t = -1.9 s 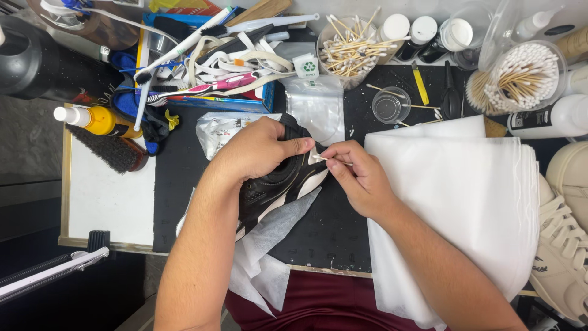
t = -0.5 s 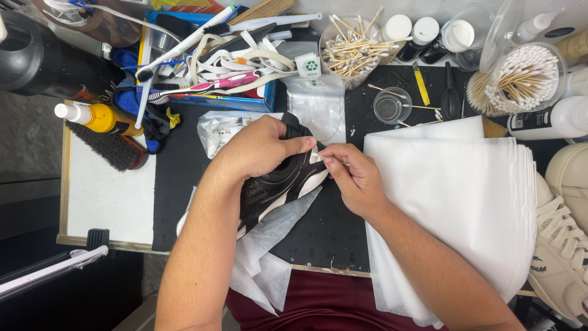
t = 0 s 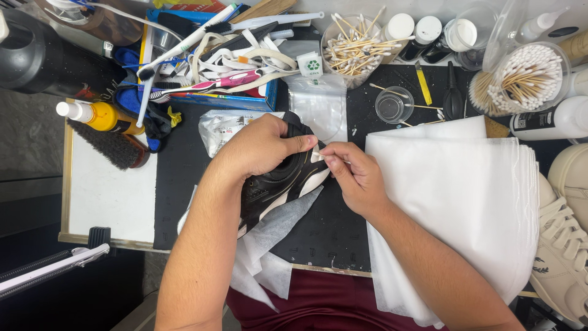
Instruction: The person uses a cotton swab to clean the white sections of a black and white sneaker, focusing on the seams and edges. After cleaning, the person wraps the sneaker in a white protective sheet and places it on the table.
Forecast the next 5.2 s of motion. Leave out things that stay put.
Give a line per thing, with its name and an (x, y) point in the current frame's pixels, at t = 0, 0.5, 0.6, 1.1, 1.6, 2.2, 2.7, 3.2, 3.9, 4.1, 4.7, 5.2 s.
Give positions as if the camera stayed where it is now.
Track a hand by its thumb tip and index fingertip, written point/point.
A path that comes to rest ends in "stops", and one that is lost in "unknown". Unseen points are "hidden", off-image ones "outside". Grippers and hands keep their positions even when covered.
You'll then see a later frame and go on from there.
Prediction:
black and white sneaker: (271, 183) (272, 181) (272, 182) (272, 184) (246, 232) (257, 228) (257, 223) (260, 222) stops
cotton swab: (332, 156) (333, 153) (332, 158) (343, 150) (373, 144) (404, 101) (377, 143) (318, 202) (322, 192) (322, 198) (323, 198) (328, 188)
left hand: (315, 142)/(284, 154) (315, 140)/(289, 153) (314, 141)/(289, 154) (314, 145)/(285, 157) (243, 235)/(243, 228) (273, 281)/(268, 257) (289, 234)/(277, 228) (294, 230)/(288, 217) (298, 231)/(290, 222) (299, 232)/(292, 222) (302, 233)/(296, 225) (305, 233)/(298, 225)
right hand: (329, 161)/(323, 156) (330, 159)/(323, 155) (330, 159)/(323, 155) (342, 152)/(337, 147) (372, 143)/(372, 134) (401, 103)/(403, 101) (375, 147)/(371, 142) (323, 202)/(314, 203) (328, 191)/(318, 196) (327, 193)/(317, 201) (330, 194)/(318, 202) (333, 189)/(321, 198)

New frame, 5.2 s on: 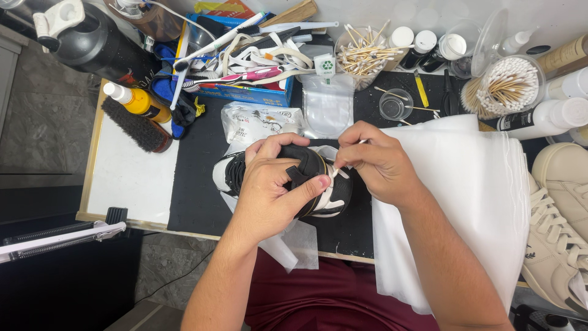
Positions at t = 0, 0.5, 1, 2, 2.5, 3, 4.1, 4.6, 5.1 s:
black and white sneaker: (292, 178) (293, 176) (293, 176) (293, 179) (280, 192) (292, 186) (268, 176) (274, 176) (271, 173)
cotton swab: (345, 161) (342, 169) (341, 165) (342, 173) (357, 164) (371, 157) (406, 107) (406, 112) (357, 182)
left hand: (330, 184)/(322, 183) (330, 184)/(323, 182) (331, 185)/(322, 183) (330, 188)/(322, 187) (294, 203)/(290, 195) (319, 198)/(309, 193) (353, 190)/(336, 173) (347, 181)/(306, 142) (339, 180)/(315, 147)
right hand: (348, 163)/(339, 167) (342, 167)/(338, 170) (343, 166)/(338, 167) (345, 173)/(339, 175) (357, 169)/(360, 165) (368, 166)/(368, 150) (394, 106)/(404, 108) (400, 115)/(412, 123) (360, 184)/(353, 181)

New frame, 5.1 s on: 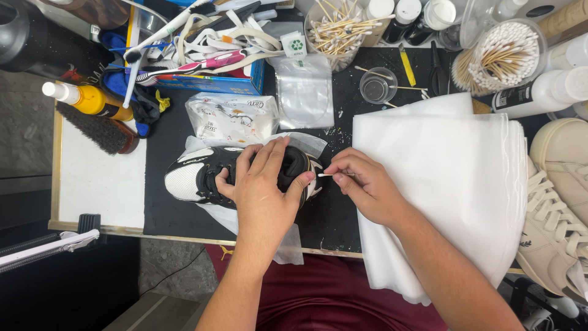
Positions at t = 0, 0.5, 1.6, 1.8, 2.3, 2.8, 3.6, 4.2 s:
right hand: (338, 177)/(331, 174) (324, 182)/(322, 177) (327, 176)/(325, 172) (326, 179)/(324, 175) (326, 183)/(326, 179) (327, 182)/(327, 178) (328, 180)/(328, 178) (325, 187)/(327, 185)

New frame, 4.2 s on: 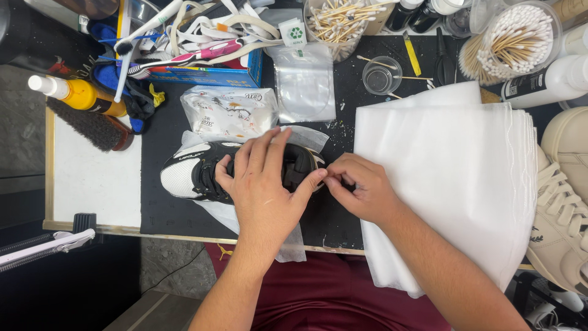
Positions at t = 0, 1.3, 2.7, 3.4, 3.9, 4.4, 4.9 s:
black and white sneaker: (235, 171) (235, 152) (182, 205) (147, 224) (282, 184) (259, 169) (198, 256)
black and white sneaker: hidden hidden hidden hidden hidden outside (155, 289)
cotton swab: (334, 177) (344, 164) hidden hidden hidden hidden hidden
thin white protective sheet bag: (228, 214) (228, 214) (228, 214) (228, 214) (228, 214) (438, 248) (412, 314)
left hand: (321, 173)/(286, 139) (271, 134)/(272, 116) (209, 221)/(181, 163) unknown
right hand: (326, 183)/(328, 182) (339, 166)/(335, 163) (326, 61)/(320, 50) (264, 232)/(289, 201) (391, 184)/(400, 179) (329, 213)/(337, 205) (339, 240)/(333, 221)

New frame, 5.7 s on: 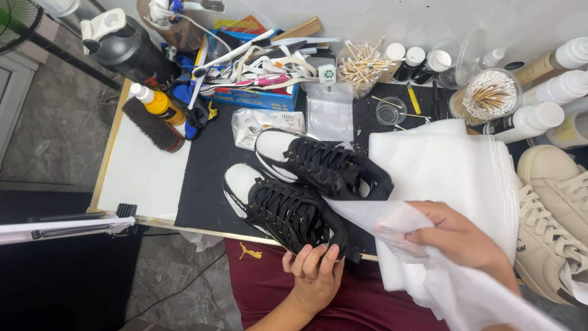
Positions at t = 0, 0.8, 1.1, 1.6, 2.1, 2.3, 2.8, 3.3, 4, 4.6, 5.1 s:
black and white sneaker: (322, 165) (322, 165) (322, 165) (322, 165) (322, 165) (322, 165) (322, 165) (322, 165) (322, 165) (307, 161) (308, 165)
thin white protective sheet bag: (441, 262) (408, 237) (401, 215) (255, 180) (277, 193) (286, 215) (267, 193) (249, 189) (259, 198) (216, 195) (215, 199)
left hand: (340, 254)/(334, 247) (330, 227)/(352, 197) (340, 225)/(288, 166) (211, 172)/(213, 162) (194, 197)/(199, 187) (216, 228)/(223, 231) (160, 210)/(187, 179) (226, 223)/(206, 163) (282, 184)/(256, 154) (207, 174)/(194, 156) (210, 176)/(198, 175)
right hand: (414, 237)/(387, 222) (412, 222)/(356, 189) (367, 150)/(333, 140) (316, 169)/(314, 129) (329, 158)/(344, 117) (334, 150)/(339, 120) (339, 153)/(339, 131) (305, 169)/(322, 151) (261, 160)/(276, 148) (324, 241)/(336, 195) (334, 222)/(328, 169)

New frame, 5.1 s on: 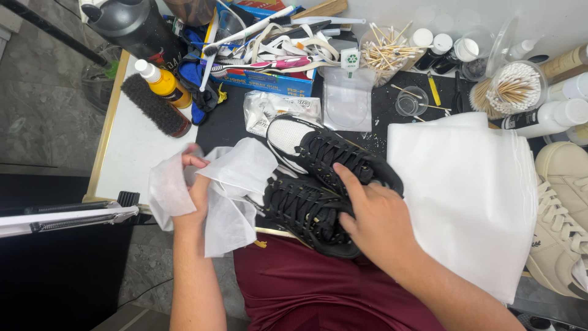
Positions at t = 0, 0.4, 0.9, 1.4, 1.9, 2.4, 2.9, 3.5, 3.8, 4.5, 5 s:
black and white sneaker: (333, 158) (403, 165) (458, 174) (481, 229) (476, 213) (471, 219) (502, 197) (504, 197) (497, 201) (480, 213) (482, 213)
black and white sneaker: (301, 210) (362, 223) (414, 236) (460, 307) (446, 289) (438, 291) (445, 253) (452, 246) (444, 253) (427, 271) (432, 271)
thin white protective sheet bag: (219, 190) (241, 186) (279, 183) (356, 171) (384, 151) (419, 147) (411, 126) (411, 123) (415, 115) (390, 98) (398, 108)
left hand: (214, 166)/(202, 165) (234, 167)/(220, 175) (276, 169)/(273, 165) (330, 164)/(326, 160) (340, 153)/(329, 157) (375, 172)/(363, 166) (328, 199)/(326, 204) (342, 243)/(332, 226) (382, 234)/(381, 224) (360, 163)/(357, 154) (361, 178)/(354, 172)
right hand: (346, 216)/(343, 162) (417, 233)/(411, 180) (480, 249)/(478, 196) (526, 303)/(499, 254) (508, 290)/(477, 233) (495, 296)/(456, 249) (501, 269)/(497, 214) (494, 265)/(495, 215) (481, 271)/(475, 220) (470, 286)/(447, 239) (478, 288)/(459, 236)

